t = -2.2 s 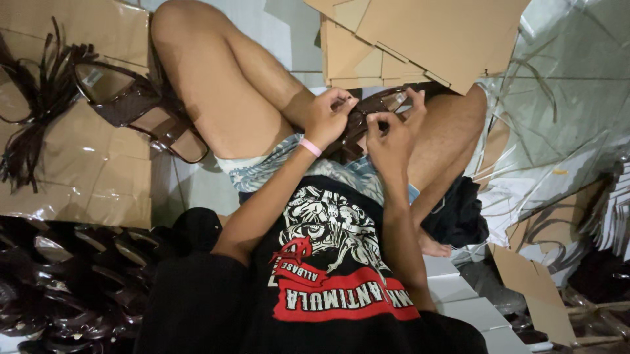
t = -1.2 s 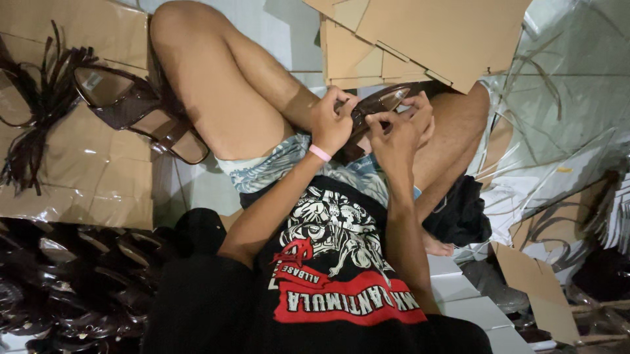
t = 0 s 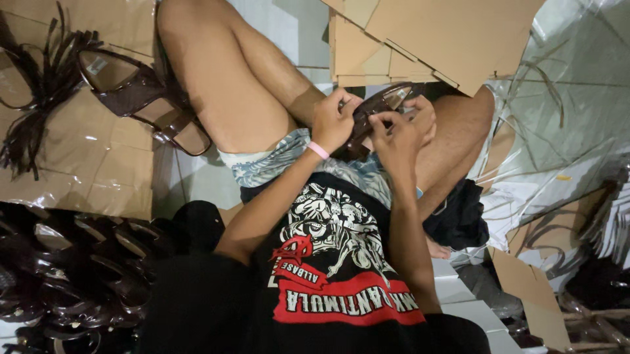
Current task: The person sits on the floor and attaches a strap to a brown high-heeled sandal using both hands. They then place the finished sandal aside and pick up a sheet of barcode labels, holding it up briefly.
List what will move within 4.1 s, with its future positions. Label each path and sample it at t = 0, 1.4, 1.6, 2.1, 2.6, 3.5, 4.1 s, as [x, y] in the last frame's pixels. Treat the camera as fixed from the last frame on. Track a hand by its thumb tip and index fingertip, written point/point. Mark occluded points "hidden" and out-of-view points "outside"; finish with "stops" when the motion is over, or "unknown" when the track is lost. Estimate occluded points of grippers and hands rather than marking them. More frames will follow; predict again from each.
left hand: [358, 98]/[355, 101] [360, 115]/[358, 111] [362, 118]/[359, 113] [356, 115]/[356, 107] [358, 124]/[360, 111] [352, 115]/[355, 108] [357, 123]/[358, 106]
right hand: [372, 120]/[379, 118] [372, 113]/[376, 106] [373, 114]/[377, 109] [386, 117]/[391, 103] [397, 120]/[401, 111] [417, 109]/[414, 109] [400, 111]/[403, 107]

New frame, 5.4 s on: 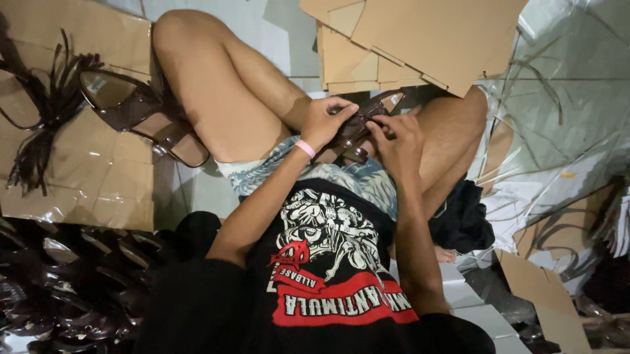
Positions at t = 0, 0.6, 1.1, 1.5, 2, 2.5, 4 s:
brown high-heeled sandal: [365, 124] [367, 122] [366, 124] [366, 123] [367, 122] [366, 122] [249, 95]
left hand: [356, 106]/[353, 105] [348, 105]/[342, 108] [348, 108]/[346, 102] [354, 123]/[350, 111] [354, 123]/[351, 112] [349, 120]/[351, 110] [131, 124]/[119, 113]
right hand: [370, 124]/[376, 117] [371, 123]/[372, 122] [375, 129]/[382, 121] [385, 118]/[388, 112] [382, 115]/[388, 111] [385, 115]/[390, 109] [303, 100]/[301, 97]

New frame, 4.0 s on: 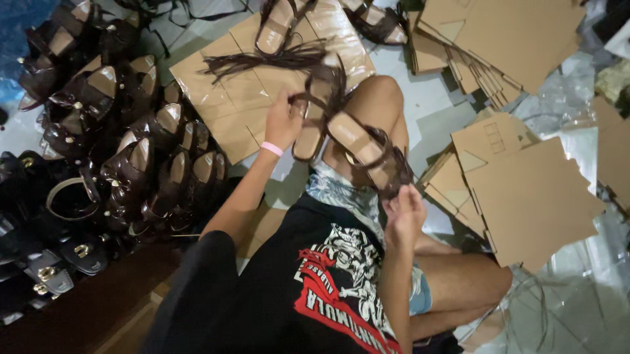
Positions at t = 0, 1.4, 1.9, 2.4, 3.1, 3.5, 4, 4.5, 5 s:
brown high-heeled sandal: [370, 155] [321, 118] hidden hidden hidden hidden hidden hidden hidden
brown high-heeled sandal: [318, 108] [317, 74] hidden hidden hidden hidden hidden hidden hidden
left hand: [297, 106]/[298, 95] [313, 72]/[306, 55] [617, 283]/outside outside outside outside outside outside outside
right hand: [406, 187]/[404, 185] [371, 188]/[362, 168] [595, 323]/[593, 314] outside [602, 266]/[600, 271] outside outside outside outside

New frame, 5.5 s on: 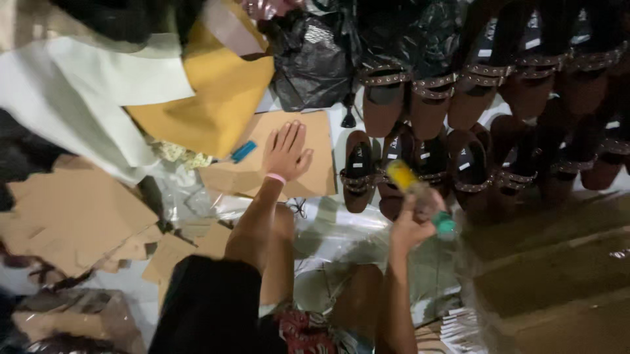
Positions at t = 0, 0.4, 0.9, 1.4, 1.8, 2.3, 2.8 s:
small plastic bottle with green cap and yellow label: [419, 196] [360, 172] [376, 231] [378, 256] [224, 207] [131, 207] [116, 217]
blue lighter: [243, 151] [242, 153] [227, 155] stops
left hand: [317, 143]/[308, 110] [308, 144]/[301, 114] [319, 176]/[343, 152] [295, 204]/[304, 190] [226, 194]/[217, 167] [216, 193]/[203, 171] [246, 188]/[237, 175]
right hand: [415, 185]/[436, 180] [352, 162]/[377, 146] [370, 217]/[385, 210] [370, 245]/[394, 238] [217, 206]/[220, 189] [132, 205]/[108, 192] [281, 196]/[288, 176]

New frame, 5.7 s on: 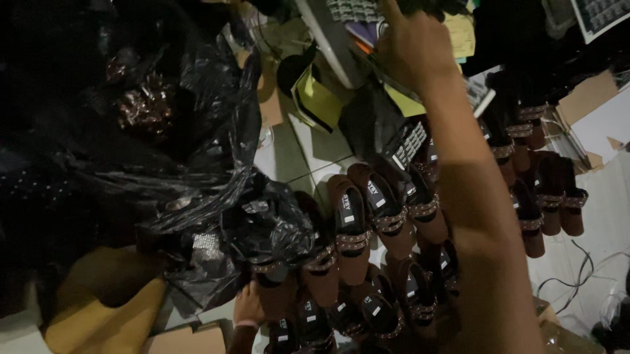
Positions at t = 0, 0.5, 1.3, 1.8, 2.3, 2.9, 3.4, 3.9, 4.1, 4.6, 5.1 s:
sheet of black-and-white barcode labels: [409, 146] [409, 146] [409, 146] [393, 175] [397, 179] [396, 186] [497, 205] outside outside outside outside
yellow-backed label sheet: [471, 96] [497, 107] [536, 123] [405, 219] [436, 190] [436, 190] hidden hidden hidden hidden hidden
left hand: [262, 297]/[257, 279] [269, 294]/[265, 277] [266, 292]/[260, 277] [266, 289]/[250, 264] [266, 297]/[248, 270] [268, 290]/[247, 261] [270, 288]/[258, 263] [270, 277]/[262, 267] outside/[291, 350] outside outside

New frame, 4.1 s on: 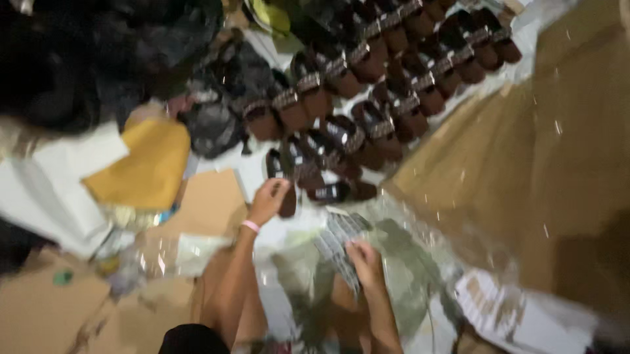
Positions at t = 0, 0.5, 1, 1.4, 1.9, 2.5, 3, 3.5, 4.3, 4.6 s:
sheet of black-and-white barcode labels: [343, 246] [278, 296] outside outside outside outside outside outside outside [234, 278]
left hand: [287, 186]/[288, 185] [270, 300]/[285, 278] outside outside outside outside outside outside outside outside
right hand: [349, 246]/[350, 252] [294, 303]/[296, 298] outside outside outside outside outside outside outside [247, 271]/[246, 251]

